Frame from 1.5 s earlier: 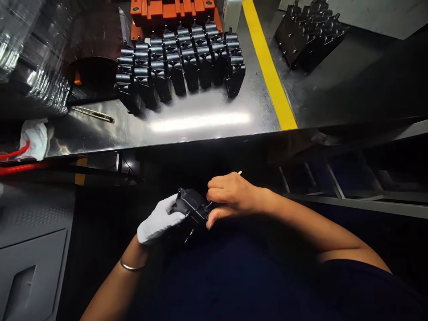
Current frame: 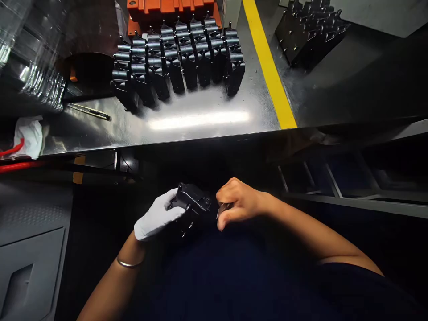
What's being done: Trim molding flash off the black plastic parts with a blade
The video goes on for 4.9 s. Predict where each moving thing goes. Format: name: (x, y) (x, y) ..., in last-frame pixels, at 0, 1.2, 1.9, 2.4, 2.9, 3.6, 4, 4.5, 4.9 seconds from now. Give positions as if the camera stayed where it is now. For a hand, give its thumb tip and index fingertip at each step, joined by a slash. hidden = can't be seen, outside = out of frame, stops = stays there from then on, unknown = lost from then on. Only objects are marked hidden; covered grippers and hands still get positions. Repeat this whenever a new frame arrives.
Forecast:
black molded plastic part: (191, 206) (183, 195) (184, 199) (186, 207) (180, 201) (185, 204) stops
slim metal trimming knife: (227, 203) (215, 186) (218, 186) (216, 189) (221, 211) (222, 203) (223, 199) stops
left hand: (189, 209)/(191, 193) (181, 192)/(185, 180) (182, 200)/(187, 192) (186, 209)/(188, 201) (183, 209)/(187, 198) (187, 205)/(186, 202) (189, 206)/(192, 200) (189, 204)/(194, 199) (191, 203)/(194, 200)
right hand: (216, 226)/(229, 208) (205, 186)/(201, 184) (211, 187)/(210, 186) (211, 190)/(208, 198) (208, 232)/(221, 218) (208, 219)/(220, 209) (210, 212)/(222, 206) stops

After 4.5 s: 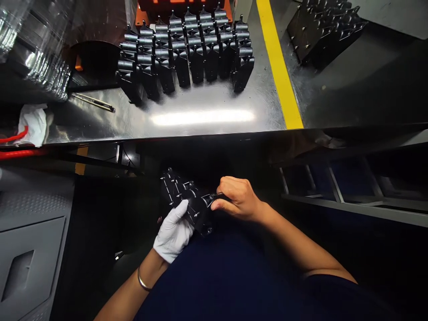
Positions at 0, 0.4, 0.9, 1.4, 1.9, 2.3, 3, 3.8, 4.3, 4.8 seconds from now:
black molded plastic part: (187, 202) (187, 200) (184, 195) (188, 187) (174, 187) (176, 188) (175, 192) (187, 200) (189, 200) (174, 190)
slim metal trimming knife: (224, 195) (223, 195) (233, 176) (236, 172) (218, 178) (215, 179) (215, 193) (227, 175) (234, 193) (207, 187)
left hand: (189, 200)/(194, 195) (190, 199)/(194, 196) (181, 193)/(188, 192) (178, 195)/(183, 196) (179, 190)/(181, 180) (179, 192)/(179, 181) (182, 204)/(180, 197) (180, 199)/(184, 191) (182, 199)/(188, 192) (171, 194)/(175, 175)
right hand: (211, 208)/(221, 201) (211, 207)/(222, 202) (221, 179)/(226, 185) (219, 183)/(217, 172) (203, 178)/(203, 181) (202, 177)/(204, 182) (196, 213)/(216, 202) (207, 187)/(210, 189) (223, 203)/(225, 211) (196, 186)/(196, 193)

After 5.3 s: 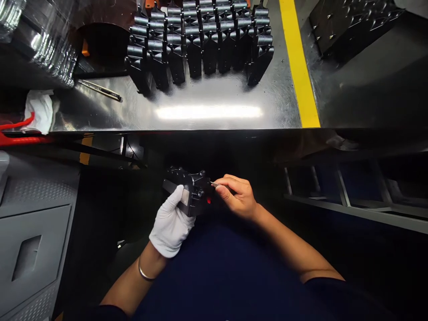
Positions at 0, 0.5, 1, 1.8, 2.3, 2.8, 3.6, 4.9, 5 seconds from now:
black molded plastic part: (187, 190) (185, 189) (182, 190) (173, 187) (160, 190) (160, 189) (166, 185) (186, 188) (188, 190)
slim metal trimming knife: (223, 187) (228, 192) (224, 187) (226, 178) (219, 197) (230, 183) (230, 195) (238, 191) (237, 196)
left hand: (182, 192)/(183, 182) (182, 193)/(188, 181) (181, 193)/(185, 182) (176, 194)/(169, 196) (184, 205)/(176, 194) (186, 194)/(178, 184) (189, 194)/(188, 188) (196, 192)/(199, 187) (195, 191)/(198, 192)
right hand: (216, 187)/(211, 189) (219, 190)/(214, 190) (216, 186)/(211, 187) (215, 174)/(211, 182) (208, 197)/(209, 206) (214, 181)/(212, 174) (211, 201)/(220, 208) (220, 206)/(230, 208) (222, 209)/(231, 211)

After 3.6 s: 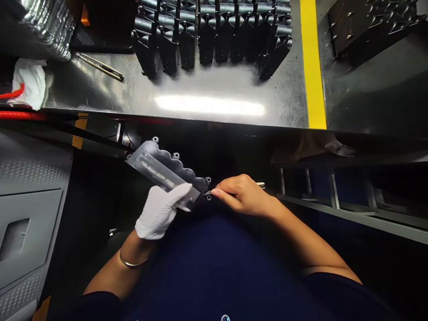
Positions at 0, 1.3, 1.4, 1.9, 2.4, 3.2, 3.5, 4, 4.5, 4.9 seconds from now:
black molded plastic part: (169, 174) (188, 178) (190, 181) (199, 187) (199, 181) (205, 211) (206, 213) (205, 206) stops
slim metal trimming knife: (233, 189) (242, 185) (241, 190) (238, 201) (231, 188) (233, 184) (234, 189) (231, 192) (237, 197) (233, 197)
left hand: (192, 185)/(190, 178) (199, 183)/(201, 179) (198, 182)/(200, 184) (193, 179)/(202, 185) (193, 175)/(191, 179) (210, 193)/(203, 200) (212, 195)/(205, 202) (203, 187)/(198, 195) stops
right hand: (214, 194)/(221, 201) (223, 199)/(231, 202) (225, 201)/(233, 204) (215, 211)/(211, 187) (212, 188)/(212, 177) (217, 188)/(215, 191) (219, 189)/(217, 192) (222, 191)/(221, 200) (227, 196)/(222, 204) (225, 199)/(224, 208)

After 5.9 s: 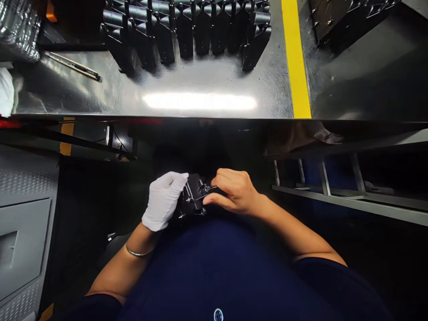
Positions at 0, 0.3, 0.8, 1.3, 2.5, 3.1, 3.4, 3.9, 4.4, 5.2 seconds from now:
black molded plastic part: (193, 196) (193, 195) (184, 194) (185, 194) (193, 192) (182, 175) (226, 132) (282, 6) (279, 2) (279, 2)
slim metal trimming knife: (223, 185) (224, 184) (221, 174) (228, 176) (226, 194) (213, 189) (265, 140) (297, 1) (365, 49) (229, 155)
black molded plastic part: (329, 15) (329, 15) (329, 15) (329, 15) (329, 15) (329, 15) (329, 15) (329, 15) (324, 32) (205, 142)
left hand: (186, 175)/(184, 187) (187, 173)/(183, 186) (186, 163)/(184, 178) (184, 166)/(186, 178) (184, 167)/(181, 179) (165, 147)/(175, 155) (182, 144)/(185, 142) (182, 155)/(188, 161) (191, 137)/(193, 147) (202, 151)/(201, 158)
right hand: (202, 203)/(217, 193) (202, 199)/(221, 194) (214, 175)/(215, 185) (210, 173)/(213, 181) (218, 200)/(221, 210) (197, 202)/(199, 178) (240, 142)/(236, 135) (277, 7)/(282, 23) (330, 31)/(334, 27) (215, 159)/(224, 157)

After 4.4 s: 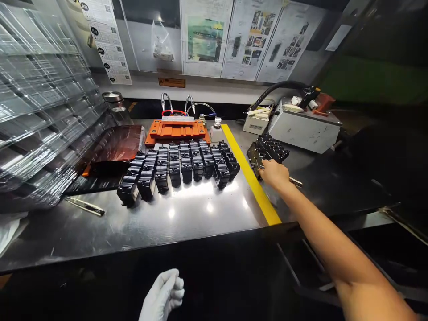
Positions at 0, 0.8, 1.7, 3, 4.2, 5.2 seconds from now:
slim metal trimming knife: (284, 177) (218, 299) (225, 243) (229, 265) (232, 265) (232, 257)
black molded plastic part: (258, 160) (193, 264) (192, 279) (194, 274) stops
left hand: (177, 270)/(179, 276) (188, 298)/(188, 304) (179, 318)/outside (178, 310)/(181, 319) (179, 308)/(181, 318) (180, 306)/outside
right hand: (260, 168)/(261, 164) (203, 312)/(213, 300) (203, 242)/(211, 245) (204, 266)/(211, 267) (208, 264)/(216, 267) (209, 264)/(216, 263)

